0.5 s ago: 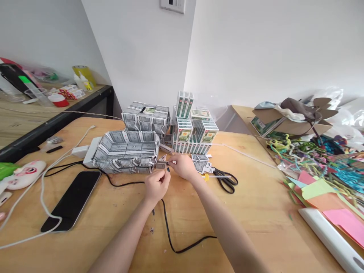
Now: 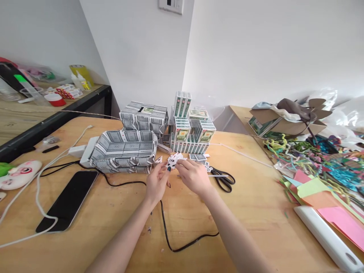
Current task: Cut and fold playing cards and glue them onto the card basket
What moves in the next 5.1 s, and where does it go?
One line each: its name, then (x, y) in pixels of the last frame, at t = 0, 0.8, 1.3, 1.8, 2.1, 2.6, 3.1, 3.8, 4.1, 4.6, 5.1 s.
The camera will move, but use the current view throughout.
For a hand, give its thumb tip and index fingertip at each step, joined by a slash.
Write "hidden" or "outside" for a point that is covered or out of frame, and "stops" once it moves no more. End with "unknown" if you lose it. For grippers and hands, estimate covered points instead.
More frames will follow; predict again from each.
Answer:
seven of spades playing card: (172, 162) (173, 170) (172, 169) (180, 175) (180, 176) (180, 176) (173, 168) stops
gray patterned card piece: hidden hidden hidden hidden hidden hidden hidden hidden hidden (181, 157) (184, 165)
left hand: (169, 169)/(168, 163) (167, 169)/(167, 165) (167, 167)/(166, 165) (173, 173)/(174, 171) (174, 175)/(175, 172) (173, 174)/(174, 173) (166, 168)/(165, 168) stops
right hand: (182, 168)/(176, 169) (193, 183)/(205, 182) (200, 182)/(204, 182) (202, 182)/(208, 174) (203, 182)/(209, 175) (204, 181)/(210, 176) (201, 186)/(208, 183) (187, 158)/(182, 159) (188, 158)/(185, 160) (188, 157)/(185, 155) (190, 160)/(191, 162)

